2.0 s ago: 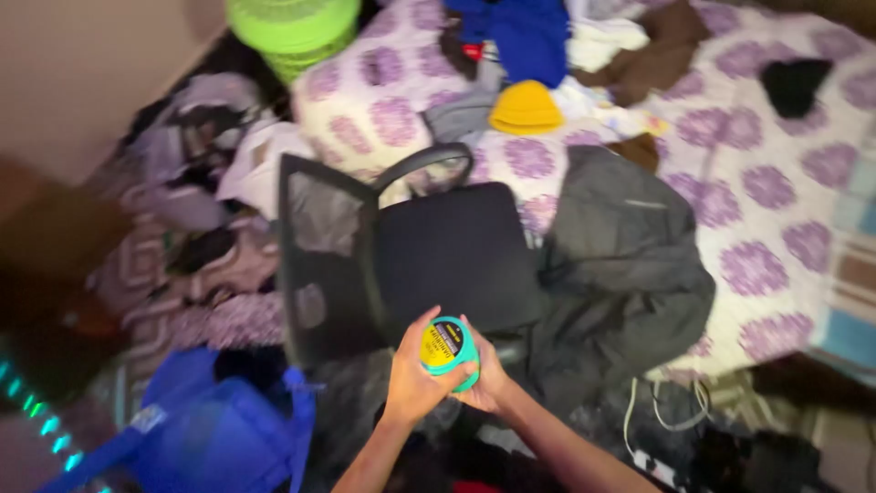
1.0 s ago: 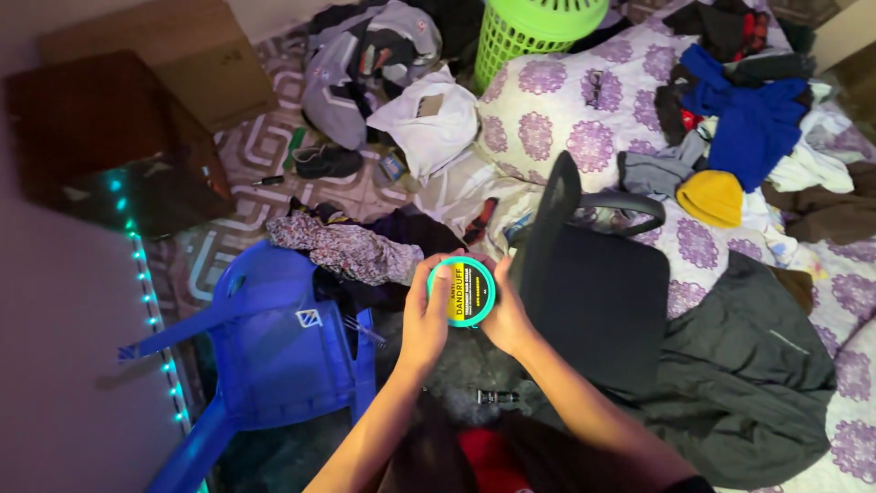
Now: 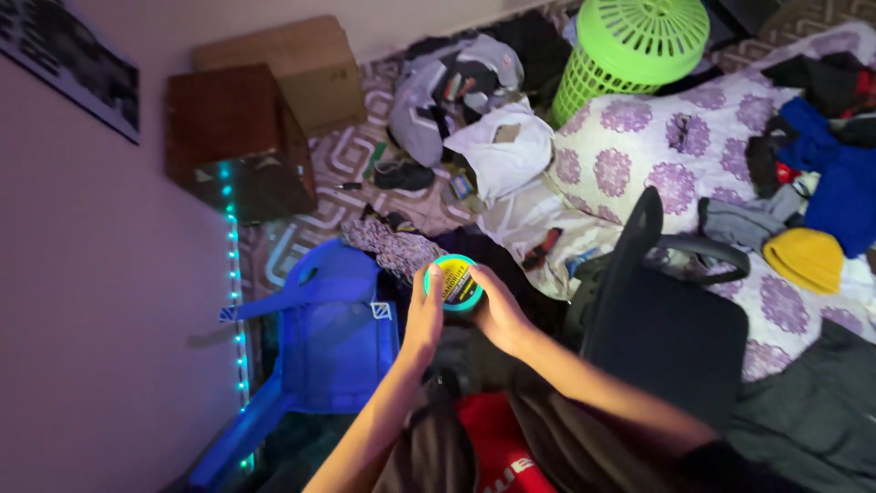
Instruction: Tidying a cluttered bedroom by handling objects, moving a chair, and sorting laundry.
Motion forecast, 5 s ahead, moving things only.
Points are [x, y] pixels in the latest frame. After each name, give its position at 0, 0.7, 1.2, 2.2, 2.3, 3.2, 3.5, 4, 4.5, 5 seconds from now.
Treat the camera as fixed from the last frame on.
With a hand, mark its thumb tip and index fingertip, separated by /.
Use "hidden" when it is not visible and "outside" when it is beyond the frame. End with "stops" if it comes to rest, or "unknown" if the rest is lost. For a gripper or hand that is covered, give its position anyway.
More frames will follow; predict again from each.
teal hair cream jar with yellow label: [453, 282] [421, 201] [397, 108] [306, 81] [292, 80] [238, 143] [226, 154] [213, 159] stops
left hand: [433, 270]/[438, 263] [397, 154]/[403, 163] [366, 42]/[387, 56] [256, 17]/[260, 21] [240, 15]/[247, 18] [195, 96]/[199, 111] [184, 102]/[187, 120] [170, 107]/[175, 127] [188, 117]/[173, 127] [184, 117]/[174, 128]
right hand: [476, 270]/[463, 267] [419, 151]/[409, 160] [401, 16]/[390, 34] outside/[264, 4] outside [209, 96]/[183, 97] [203, 109]/[172, 106] [191, 117]/[156, 111] [201, 120]/[166, 112] [201, 122]/[164, 112]

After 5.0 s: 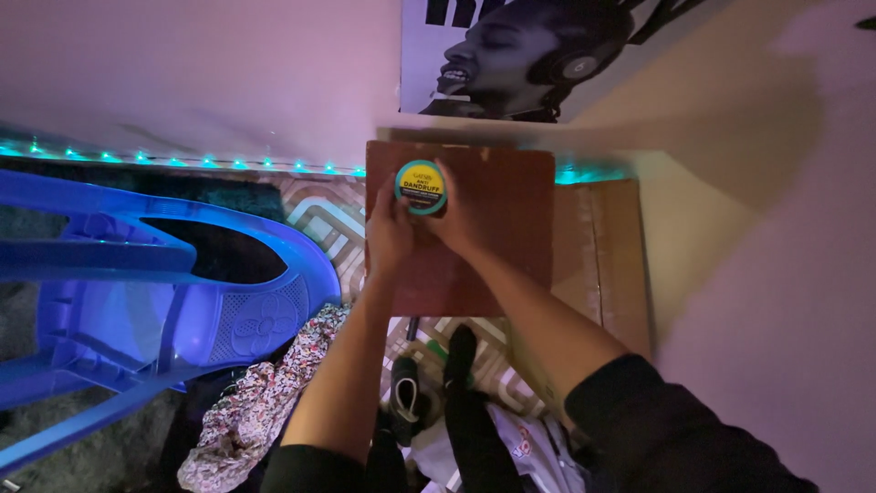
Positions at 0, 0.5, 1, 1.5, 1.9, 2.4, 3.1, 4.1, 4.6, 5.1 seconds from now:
small dark spray bottle: [412, 327] [412, 327] [412, 327] [412, 327] [412, 327] [412, 327] [392, 348] outside outside outside
left hand: [404, 200]/[394, 175] [409, 220]/[394, 190] [380, 306]/[391, 300] [406, 419]/[408, 416] [410, 378]/[412, 377] [410, 335]/[409, 337] [395, 352]/[394, 347] outside outside outside
right hand: [409, 216]/[439, 160] [413, 223]/[446, 161] [428, 285]/[440, 267] [430, 399]/[428, 404] [432, 368]/[432, 365] [421, 326]/[431, 318] [412, 337]/[406, 341] outside outside outside

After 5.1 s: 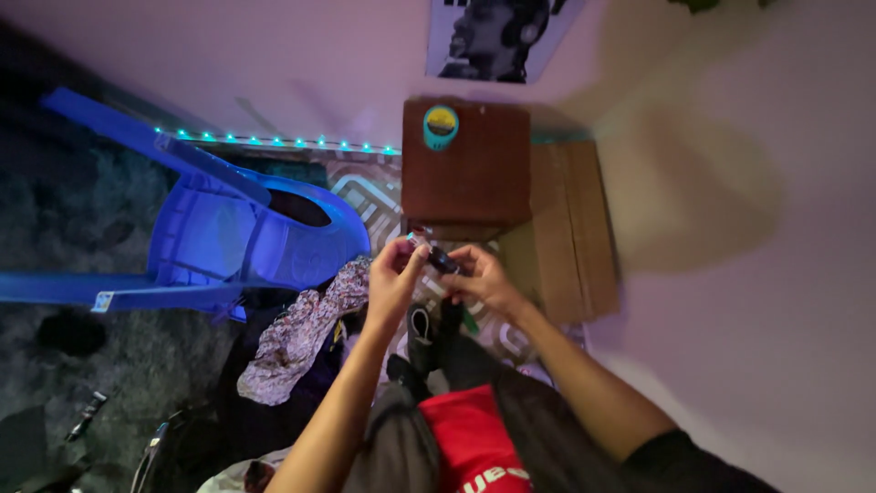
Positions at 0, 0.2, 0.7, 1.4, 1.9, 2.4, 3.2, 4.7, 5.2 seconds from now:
small dark spray bottle: [437, 256] [454, 222] [464, 173] [451, 175] [448, 179] [445, 162] [443, 173] stops
left hand: [421, 253]/[420, 250] [445, 208]/[444, 203] [463, 161]/[467, 158] [438, 220]/[440, 217] [443, 208]/[439, 200] [450, 200]/[444, 194] [449, 219]/[445, 210] [436, 252]/[433, 241] [430, 276]/[434, 267]
right hand: [448, 279]/[450, 262] [461, 235]/[450, 226] [473, 194]/[462, 182] [446, 184]/[449, 167] [439, 184]/[445, 169] [437, 168]/[442, 152] [433, 179]/[440, 163] [449, 268]/[438, 261] [442, 278]/[433, 269]

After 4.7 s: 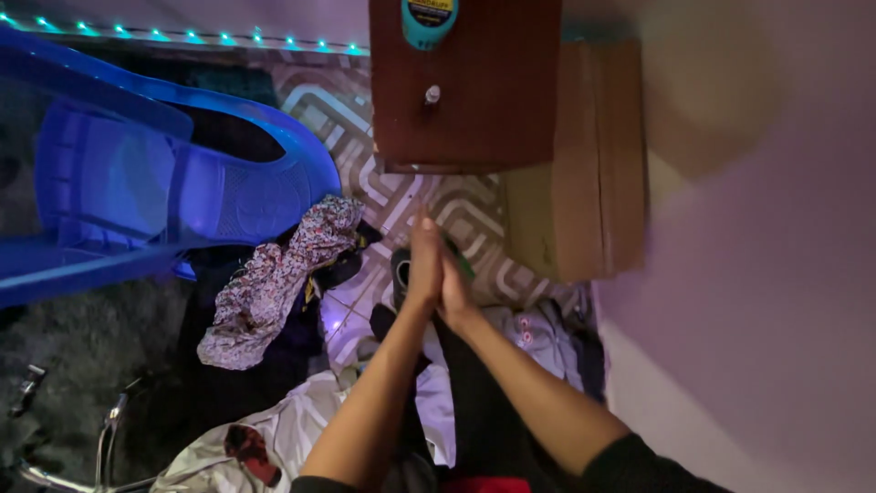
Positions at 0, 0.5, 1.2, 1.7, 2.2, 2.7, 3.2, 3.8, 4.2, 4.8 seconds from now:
green plastic comb: [460, 259] [460, 259] [453, 258] [450, 257] [445, 264] [449, 306] [457, 360] [538, 260] [577, 240] [465, 217]
left hand: [428, 227]/[422, 204] [418, 249]/[423, 231] [438, 253]/[441, 251] [425, 264]/[427, 262] [440, 277]/[434, 265] [442, 323]/[444, 320] [442, 348]/[441, 335] [468, 287]/[473, 281] [531, 318]/[535, 314] [452, 204]/[453, 205]
right hand: [446, 246]/[430, 230] [435, 254]/[422, 236] [458, 262]/[466, 264] [459, 271]/[460, 265] [453, 268]/[444, 267] [463, 312]/[449, 306] [479, 362]/[459, 364] [623, 240]/[605, 229] [609, 217]/[585, 214] [465, 212]/[468, 220]

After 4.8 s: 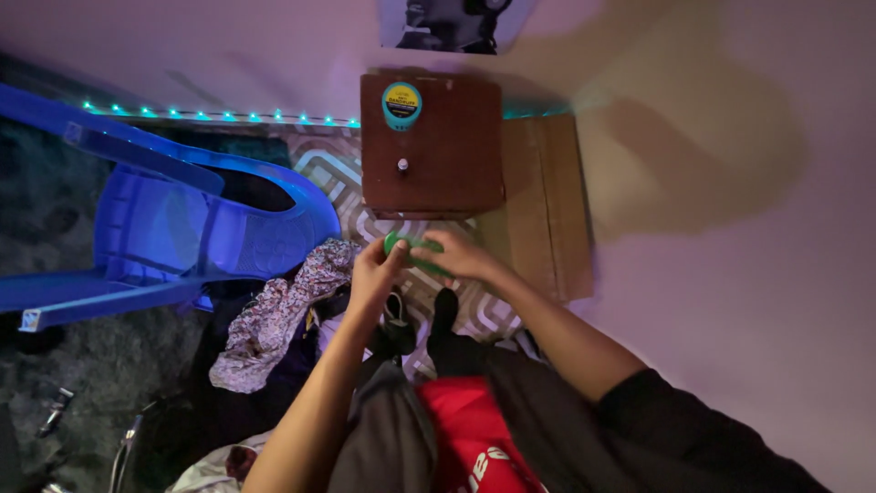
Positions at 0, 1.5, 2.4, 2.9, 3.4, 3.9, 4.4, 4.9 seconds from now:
green plastic comb: [416, 253] [436, 199] [438, 192] stops
left hand: [403, 244]/[407, 246] [411, 163]/[402, 148] [410, 205]/[399, 185] [412, 209]/[401, 192] [405, 215]/[396, 209] [269, 306]/[268, 283] [124, 442]/[94, 419] outside
right hand: [414, 250]/[420, 255] [445, 205]/[444, 192] [460, 199]/[455, 189] [457, 201]/[453, 193] [441, 198]/[441, 188] [304, 309]/[286, 305] [96, 429]/[67, 450] outside

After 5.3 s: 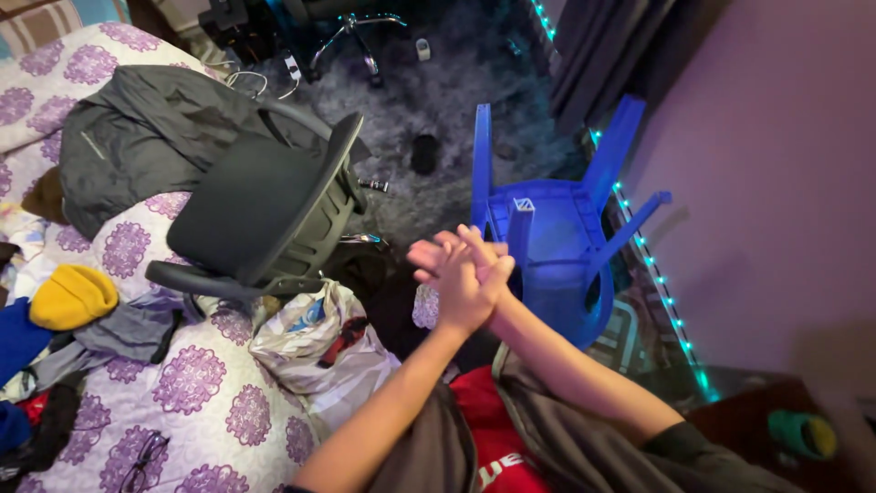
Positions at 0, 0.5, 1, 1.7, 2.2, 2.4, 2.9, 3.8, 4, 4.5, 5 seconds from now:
black hair sponge with holes: [424, 153] [424, 153] [424, 153] [424, 153] [436, 149] [436, 151] [431, 85] [467, 31] [485, 46] [574, 126] [699, 326]
left hand: [509, 262]/[500, 250] [434, 112]/[441, 136] [454, 61]/[459, 73] [418, 127]/[418, 130] [431, 161]/[423, 158] [437, 157]/[427, 157] [428, 82]/[418, 93] [447, 6]/[464, 21] [468, 19]/[488, 38] [572, 106]/[570, 119] [688, 313]/[697, 312]
right hand: [470, 232]/[438, 235] [423, 133]/[408, 149] [456, 77]/[453, 76] [430, 127]/[431, 128] [441, 156]/[446, 156] [440, 155]/[449, 159] [436, 78]/[438, 93] [500, 28]/[476, 37] [517, 46]/[501, 63] [587, 157]/[591, 172] [661, 314]/[716, 360]

